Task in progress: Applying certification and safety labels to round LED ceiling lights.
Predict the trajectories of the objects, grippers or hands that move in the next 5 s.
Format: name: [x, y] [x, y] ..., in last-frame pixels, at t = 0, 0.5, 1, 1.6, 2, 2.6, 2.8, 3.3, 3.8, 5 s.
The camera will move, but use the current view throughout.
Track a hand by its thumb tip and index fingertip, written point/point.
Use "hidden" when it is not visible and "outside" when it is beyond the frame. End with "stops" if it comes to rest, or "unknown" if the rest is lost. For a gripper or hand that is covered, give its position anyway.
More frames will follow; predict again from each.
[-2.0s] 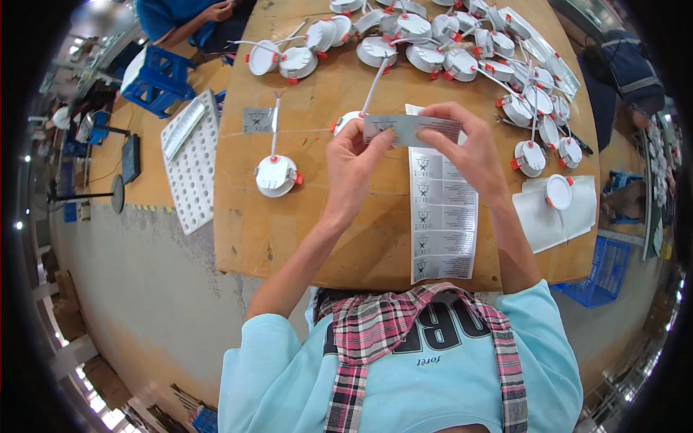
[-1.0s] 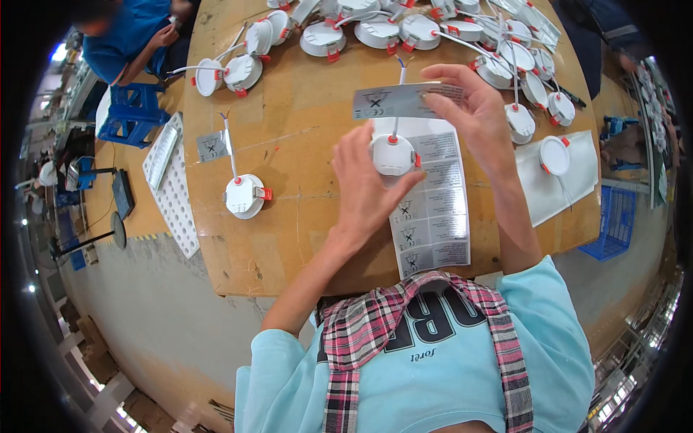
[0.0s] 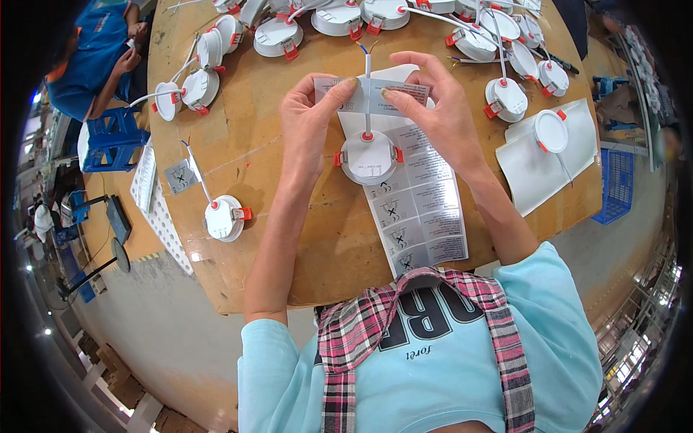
left hand: [349, 84]/[347, 85] [351, 78]/[347, 81] [351, 77]/[346, 82] [347, 80]/[345, 80] [349, 77]/[346, 80] [354, 81]/[357, 82] [364, 82]/[366, 84] [334, 70]/[310, 59] [370, 127]/[307, 87] [380, 135]/[374, 132]
right hand: [388, 97]/[394, 63] [389, 91]/[398, 58] [387, 90]/[398, 57] [387, 91]/[399, 55] [388, 92]/[400, 56] [404, 86]/[401, 77] [397, 81]/[400, 69] [389, 87]/[392, 84] [389, 90]/[395, 88] [392, 82]/[392, 74]

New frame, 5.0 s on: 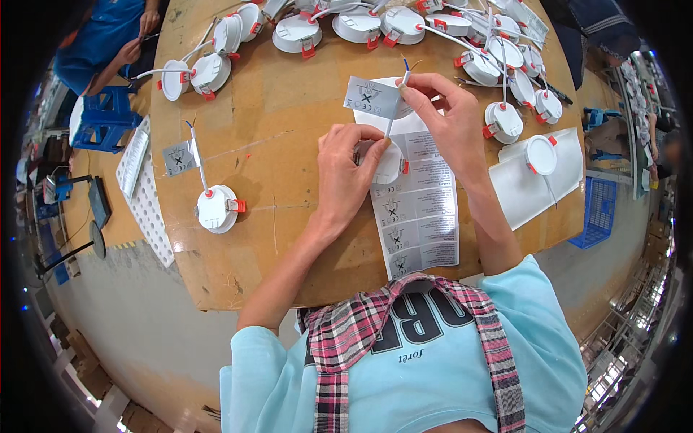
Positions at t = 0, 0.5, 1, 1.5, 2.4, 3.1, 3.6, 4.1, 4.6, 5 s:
silver certification label: [376, 99] [375, 100] [382, 101] [370, 108] [364, 116] [362, 117] [360, 116] [364, 115] [361, 121] [361, 122]
round white LED light with red clips and cable: [380, 161] [377, 161] [376, 164] [367, 166] [364, 171] [367, 177] stops
left hand: [384, 143]/[379, 138] [370, 122]/[350, 112] [366, 104]/[359, 101] [321, 84]/[341, 83] [356, 92]/[361, 96] [355, 91]/[358, 95] [352, 93]/[357, 95] [348, 100]/[357, 100] [346, 104]/[352, 102] [348, 103]/[351, 106]
right hand: [405, 93]/[404, 86] [399, 99]/[405, 95] [399, 105]/[403, 99] [395, 113]/[397, 106] [389, 117]/[393, 110] [387, 124]/[386, 107] [381, 122]/[386, 112] [380, 113]/[390, 114] [380, 119]/[388, 116] [382, 123]/[390, 119]

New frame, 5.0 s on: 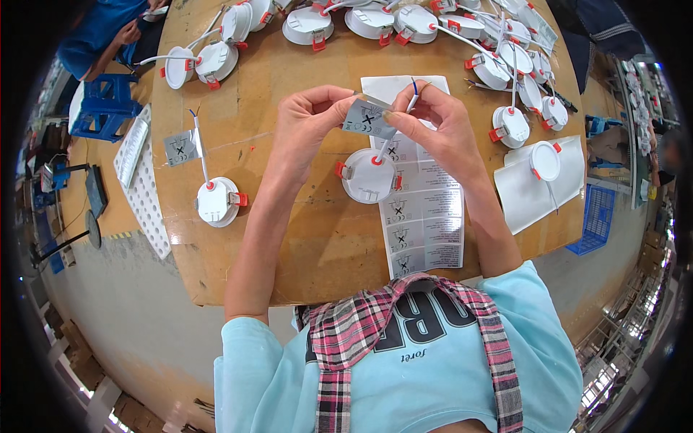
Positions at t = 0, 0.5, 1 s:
right hand: [390, 120]/[399, 117] [391, 120]/[398, 116] [404, 102]/[403, 85]

